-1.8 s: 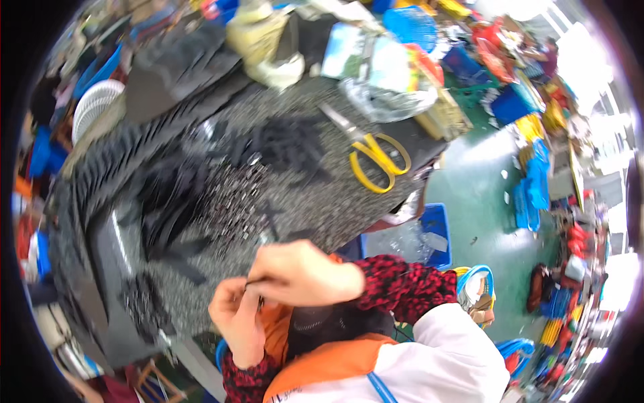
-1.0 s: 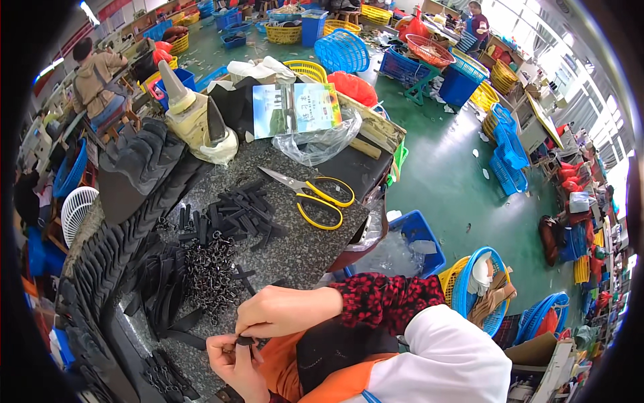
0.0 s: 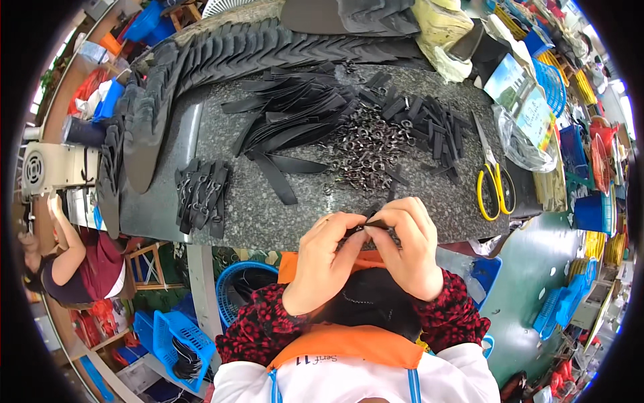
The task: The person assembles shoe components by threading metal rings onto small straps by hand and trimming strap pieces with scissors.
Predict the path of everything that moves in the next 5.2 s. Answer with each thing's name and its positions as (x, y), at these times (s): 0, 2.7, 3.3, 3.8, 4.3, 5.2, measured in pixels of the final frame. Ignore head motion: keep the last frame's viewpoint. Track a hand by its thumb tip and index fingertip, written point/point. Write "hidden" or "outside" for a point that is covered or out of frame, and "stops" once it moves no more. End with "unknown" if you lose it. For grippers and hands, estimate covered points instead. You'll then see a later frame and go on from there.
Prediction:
wide black strap: (299, 165) (304, 203) stops
metal ring clasp: hidden hidden (365, 194) (370, 220) (354, 216) (377, 229)
short narrow black strap: hidden (371, 224) (401, 213) (400, 209) (378, 220) (384, 229)
left hand: (361, 236)/(363, 224) (316, 223)/(324, 205) (358, 201)/(360, 196) (363, 216)/(363, 199) (345, 218)/(345, 209) (370, 238)/(380, 244)
right hand: (370, 231)/(377, 220) (388, 234)/(378, 219) (406, 219)/(409, 213) (383, 232)/(383, 211) (387, 228)/(381, 230) (391, 231)/(391, 218)

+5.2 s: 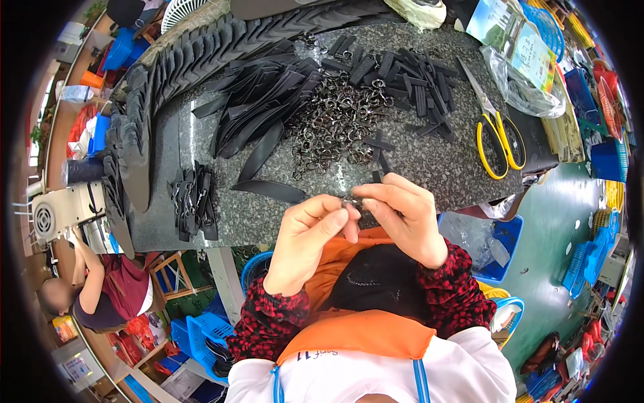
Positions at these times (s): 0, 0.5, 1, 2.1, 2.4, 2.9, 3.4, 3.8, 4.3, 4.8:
wide black strap: (270, 189) (270, 189) (270, 189) (270, 189) (270, 189) (270, 189) (270, 189) (270, 189) (279, 195) (331, 193)
metal ring clasp: (348, 204) (322, 191) (344, 204) (315, 191) (332, 181) (337, 209) hidden hidden hidden (340, 225)
short narrow black strap: (357, 201) (353, 186) (363, 195) (324, 200) (326, 190) (339, 201) (341, 200) (343, 202) (366, 188) (339, 204)
left hand: (340, 215)/(353, 219) (324, 205)/(334, 193) (335, 210)/(333, 204) (317, 202)/(315, 187) (324, 205)/(324, 191) (337, 215)/(343, 204) (337, 213)/(342, 201) (342, 217)/(341, 202) (276, 204)/(277, 193) (330, 212)/(336, 197)
right hand: (366, 202)/(362, 188) (346, 214)/(345, 204) (367, 195)/(368, 190) (335, 210)/(320, 178) (333, 206)/(325, 171) (345, 197)/(344, 194) (351, 201)/(352, 194) (350, 203)/(351, 195) (376, 186)/(377, 181) (345, 205)/(347, 197)

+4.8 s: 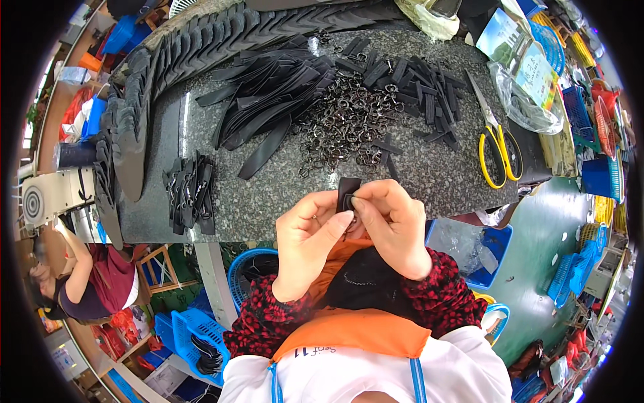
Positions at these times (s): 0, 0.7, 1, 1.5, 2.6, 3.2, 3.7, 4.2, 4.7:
wide black strap: (348, 191) (340, 212) (338, 211) (350, 214) (346, 209) (349, 199) (350, 195) (332, 203) (335, 201)
metal ring clasp: (349, 224) (352, 218) (354, 216) (356, 212) (342, 225) (330, 206) (336, 212) (328, 204) (331, 204)
left hand: (341, 211)/(348, 195) (338, 213)/(343, 204) (340, 208)/(335, 198) (355, 221)/(350, 205) (326, 199)/(335, 196) (334, 219)/(324, 206) (327, 203)/(326, 194) (323, 206)/(325, 202) (326, 206)/(324, 203)
right hand: (354, 205)/(358, 196) (342, 214)/(347, 198) (341, 222)/(348, 219) (364, 200)/(364, 196) (346, 239)/(358, 237) (353, 225)/(358, 203) (360, 208)/(365, 205) (396, 147)/(399, 137) (393, 150)/(397, 140)

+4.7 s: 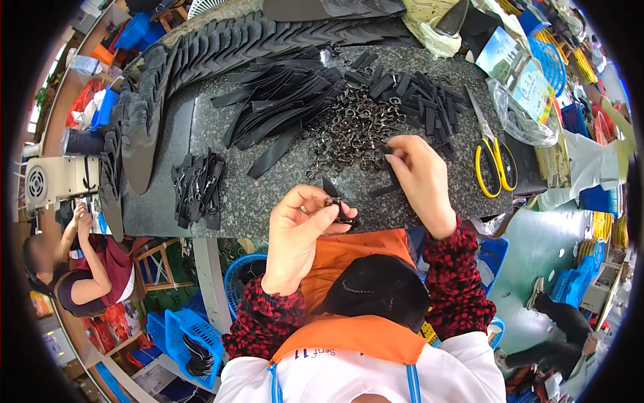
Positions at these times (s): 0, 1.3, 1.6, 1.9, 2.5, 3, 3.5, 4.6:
wide black strap: (337, 199) (347, 209) (346, 200) (346, 199) (352, 187) (336, 203) (331, 202) (340, 212)
short narrow black strap: (387, 150) (344, 206) (344, 208) (346, 207) hidden hidden hidden hidden
left hand: (328, 206)/(327, 202) (340, 220)/(347, 212) (340, 219)/(345, 208) (339, 219)/(345, 210) (335, 210)/(337, 192) (326, 201)/(330, 203) (331, 190)/(326, 185) (339, 211)/(341, 203)
right hand: (392, 158)/(396, 149) (352, 205)/(348, 202) (353, 206)/(351, 203) (354, 208)/(353, 204) (360, 197)/(364, 195) (335, 208)/(337, 195) (347, 197)/(341, 191) (346, 211)/(350, 200)

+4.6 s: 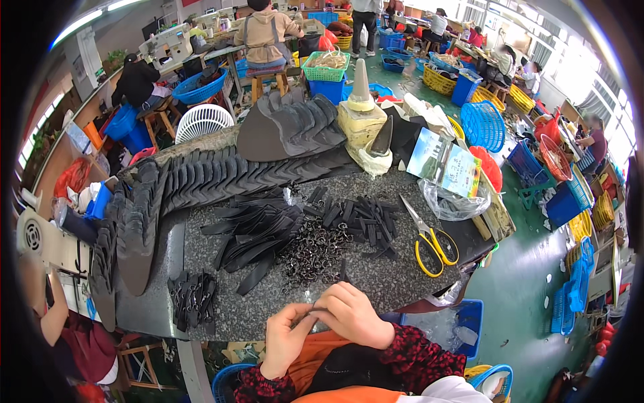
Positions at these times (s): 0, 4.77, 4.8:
left hand: (313, 315)/(313, 310) (312, 321)/(318, 319) (313, 324)/(319, 324)
right hand: (318, 314)/(319, 305) (328, 306)/(321, 297) (328, 305)/(320, 296)

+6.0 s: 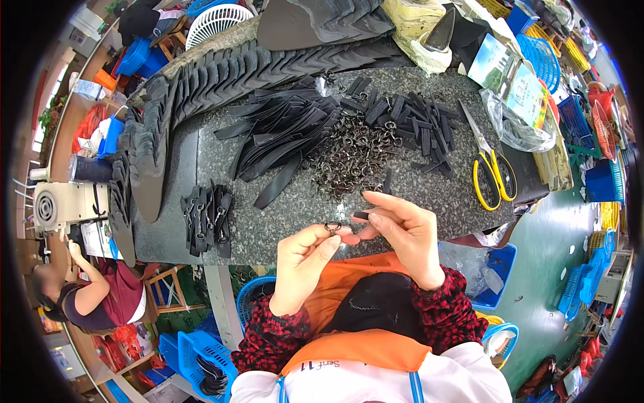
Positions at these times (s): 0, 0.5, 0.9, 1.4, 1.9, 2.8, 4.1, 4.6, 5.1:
wide black strap: (279, 181) (279, 181) (279, 181) (279, 181) (279, 181) (279, 181) (284, 189) (345, 194) (339, 198)
short narrow black strap: (362, 216) (362, 210) (345, 232) (349, 214) (332, 228) (339, 229) (348, 236) (345, 210) hidden
metal ring clasp: (334, 227) (333, 226) (328, 223) (334, 229) (316, 222) (337, 237) hidden (343, 223) hidden
left hand: (338, 238)/(345, 228) (336, 238)/(342, 228) (331, 234)/(337, 225) (326, 233)/(324, 225) (313, 230)/(296, 209) (336, 238)/(322, 202) (278, 195)/(271, 182) (332, 204)/(341, 191) (327, 210)/(334, 202)
right hand: (373, 215)/(365, 193) (375, 215)/(368, 198) (360, 236)/(363, 253) (364, 222)/(357, 236) (351, 233)/(352, 253) (344, 227)/(340, 222) (357, 239)/(359, 230) (353, 214)/(350, 205) (348, 209)/(349, 201)

